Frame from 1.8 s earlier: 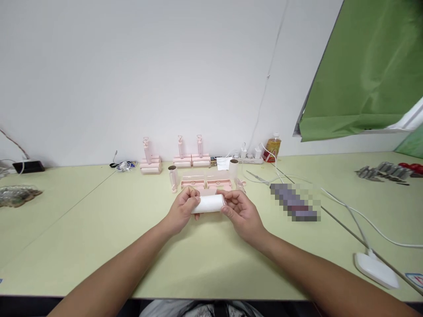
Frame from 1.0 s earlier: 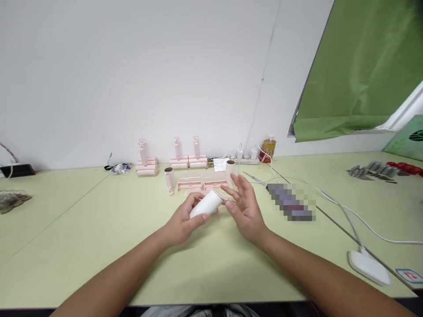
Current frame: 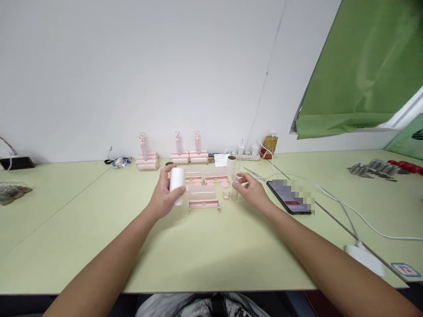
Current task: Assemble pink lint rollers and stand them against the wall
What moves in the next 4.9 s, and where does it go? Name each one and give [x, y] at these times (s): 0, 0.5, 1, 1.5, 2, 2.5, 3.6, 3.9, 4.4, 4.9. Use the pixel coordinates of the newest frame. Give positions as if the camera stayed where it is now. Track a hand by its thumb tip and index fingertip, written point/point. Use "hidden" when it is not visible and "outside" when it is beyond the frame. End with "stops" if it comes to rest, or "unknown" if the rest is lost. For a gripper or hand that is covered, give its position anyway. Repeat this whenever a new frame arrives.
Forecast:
white lint roll: [177, 184] [175, 204] [181, 194] [181, 191] [190, 197] [196, 205] [201, 216] stops
pink roller frame: [204, 205] [204, 205] [204, 204] [203, 214] [205, 222] [207, 225] [206, 230] [207, 229] [212, 221] [213, 218]
left hand: [185, 186]/[177, 168] [182, 204]/[178, 196] [187, 187]/[181, 182] [187, 184]/[182, 179] [196, 191]/[192, 183] [204, 201]/[202, 189] [204, 225]/[218, 204] [210, 226]/[223, 208] [216, 231]/[202, 223] [216, 232]/[201, 224]
right hand: [233, 183]/[235, 177] [233, 189]/[234, 188] [221, 206]/[216, 203] [219, 217]/[212, 215] [217, 210]/[212, 201] [216, 206]/[212, 200] [214, 205]/[212, 211] [213, 210]/[214, 213] [211, 219]/[216, 216] [209, 218]/[215, 215]

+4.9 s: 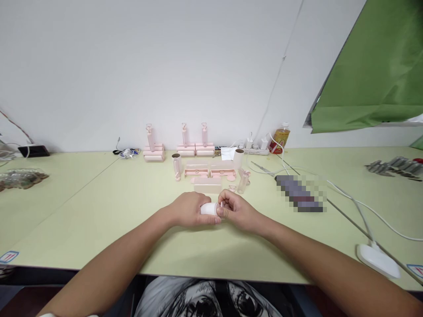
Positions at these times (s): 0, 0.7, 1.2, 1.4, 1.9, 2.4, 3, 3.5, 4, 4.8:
white lint roll: [208, 209] [208, 211] [207, 207] [207, 206] [209, 206] [209, 204] [209, 204] [209, 205] [199, 187] [205, 208]
pink roller frame: [219, 210] [218, 213] [216, 211] [217, 207] [220, 205] [220, 203] [220, 203] [219, 204] [203, 200] [201, 224]
left hand: [222, 224]/[206, 215] [222, 225]/[207, 217] [219, 219]/[203, 213] [219, 218]/[203, 211] [218, 215]/[205, 208] [217, 213]/[206, 207] [217, 213]/[206, 206] [218, 214]/[205, 207] [209, 192]/[203, 187] [209, 212]/[209, 202]
right hand: [215, 210]/[221, 208] [216, 210]/[222, 208] [215, 209]/[218, 207] [215, 211]/[215, 199] [213, 213]/[216, 202] [214, 211]/[219, 208] [214, 211]/[218, 207] [214, 213]/[214, 198] [219, 202]/[219, 193] [240, 187]/[245, 190]

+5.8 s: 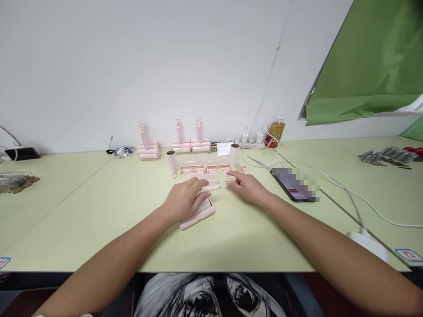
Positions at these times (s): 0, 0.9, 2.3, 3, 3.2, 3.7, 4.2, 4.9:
translucent roller handle: [211, 186] [209, 193] [210, 195] [211, 202] [213, 203] [215, 204] [215, 205] [213, 197]
pink heart loop cap: [229, 184] [228, 188] [229, 191] [228, 200] [229, 200] [229, 202] [229, 203] [228, 194]
left hand: [207, 193]/[208, 185] [209, 198]/[208, 192] [210, 202]/[210, 192] [214, 209]/[211, 200] [215, 211]/[211, 202] [216, 212]/[208, 205] [216, 213]/[207, 207] [217, 205]/[212, 194]
right hand: [229, 182]/[228, 177] [225, 191]/[231, 192] [225, 193]/[233, 204] [220, 204]/[234, 212] [221, 204]/[235, 211] [221, 205]/[236, 209] [221, 208]/[237, 212] [221, 191]/[234, 205]

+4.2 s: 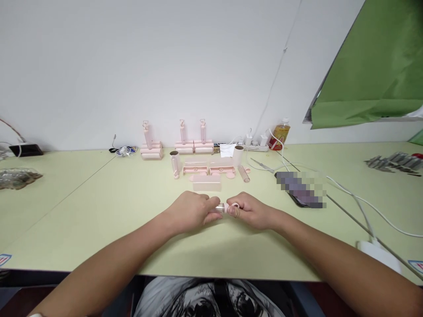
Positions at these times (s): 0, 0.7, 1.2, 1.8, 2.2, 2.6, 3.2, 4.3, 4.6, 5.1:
white lint roll: [200, 212] [200, 212] [200, 212] [200, 212] [200, 212] [200, 212] [202, 211] [200, 192] [200, 192] [204, 193]
pink roller frame: [201, 221] [201, 221] [201, 221] [201, 221] [201, 221] [201, 221] [205, 219] [205, 199] [205, 199] [209, 200]
translucent roller handle: [219, 209] [217, 200] [217, 179] [214, 183] [217, 187] [228, 205] [224, 202] [220, 206] stops
pink heart loop cap: [233, 207] [233, 197] [239, 180] [233, 186] [241, 201] [251, 219] hidden hidden hidden hidden
left hand: [220, 217]/[210, 210] [221, 208]/[215, 197] [199, 182]/[199, 181] [200, 181]/[197, 181] [203, 185]/[203, 186] [211, 197]/[212, 200] [202, 228]/[204, 209] [206, 194]/[207, 186] [207, 194]/[206, 185] [211, 194]/[210, 185]
right hand: [225, 212]/[241, 216] [226, 194]/[239, 209] [239, 174]/[248, 192] [234, 183]/[234, 196] [231, 188]/[229, 194] [226, 207]/[221, 205] [225, 210]/[224, 206] [221, 213]/[217, 209] [220, 212]/[217, 209] [220, 212]/[223, 215]

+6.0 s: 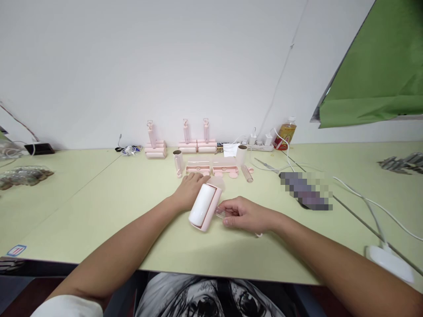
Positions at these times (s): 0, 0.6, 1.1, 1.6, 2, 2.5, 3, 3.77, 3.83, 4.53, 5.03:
white lint roll: [202, 204] [210, 187] [211, 183] [211, 185] [215, 179] [188, 164] [173, 158] [222, 204] [220, 205] [150, 176] [150, 167]
pink roller frame: [211, 210] [217, 192] [218, 190] [219, 191] [219, 187] [191, 157] [170, 148] [225, 195] [223, 196] [150, 171] [148, 152]
translucent roller handle: [225, 215] [232, 202] [233, 200] [233, 201] [236, 206] hidden hidden [223, 173] [217, 173] [142, 158] [152, 141]
pink heart loop cap: [259, 234] [256, 225] [259, 223] [257, 226] [257, 223] [227, 182] hidden [225, 153] [217, 155] [137, 146] [149, 131]
translucent roller cover: [213, 182] [202, 172] [204, 174] [210, 183] [214, 177] [187, 166] [173, 160] [222, 206] [220, 207] [150, 177] [150, 168]
left hand: [208, 196]/[211, 178] [201, 177]/[201, 170] [204, 181]/[205, 171] [210, 193]/[212, 178] [213, 206]/[217, 177] [188, 171]/[178, 158] [171, 161]/[164, 152] [218, 209]/[216, 186] [217, 213]/[213, 191] [149, 177]/[147, 170] [164, 159]/[161, 152]
right hand: [224, 222]/[218, 218] [224, 205]/[224, 206] [224, 203]/[228, 206] [224, 205]/[229, 208] [222, 195]/[223, 201] [230, 193]/[220, 201] [223, 199]/[218, 201] [225, 187]/[219, 190] [225, 188]/[217, 191] [219, 195]/[213, 194] [219, 197]/[213, 196]

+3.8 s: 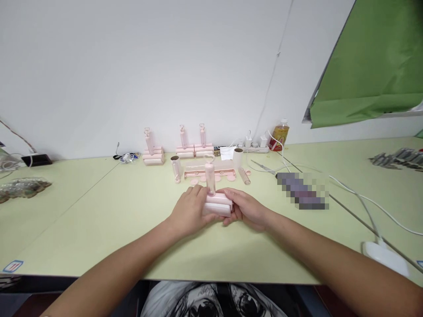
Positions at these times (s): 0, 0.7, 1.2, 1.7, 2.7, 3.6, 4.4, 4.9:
white lint roll: [217, 209] [148, 183] [147, 174] [146, 166] stops
pink roller frame: [218, 200] [148, 178] [146, 159] stops
translucent roller handle: [210, 179] [140, 166] [149, 149] [144, 149] stops
pink heart loop cap: [210, 162] [135, 156] [146, 140] [141, 139] stops
translucent roller cover: [217, 210] [148, 184] [147, 175] [146, 167] stops
white lint roll: [176, 166] [176, 166] [176, 166] [176, 166] [176, 166] [177, 159] [228, 192] [230, 187]
left hand: [216, 217]/[211, 196] [148, 184]/[146, 177] [162, 165]/[159, 159] [168, 161]/[169, 157] [168, 147]/[168, 145] [179, 155]/[175, 154] [230, 174]/[225, 173] [197, 187]/[194, 190]
right hand: [222, 191]/[215, 195] [217, 199]/[212, 198] [218, 201]/[212, 200] [218, 202]/[212, 202] [216, 205]/[211, 207] [215, 211]/[210, 210] [223, 195]/[226, 190] [224, 191]/[226, 187]

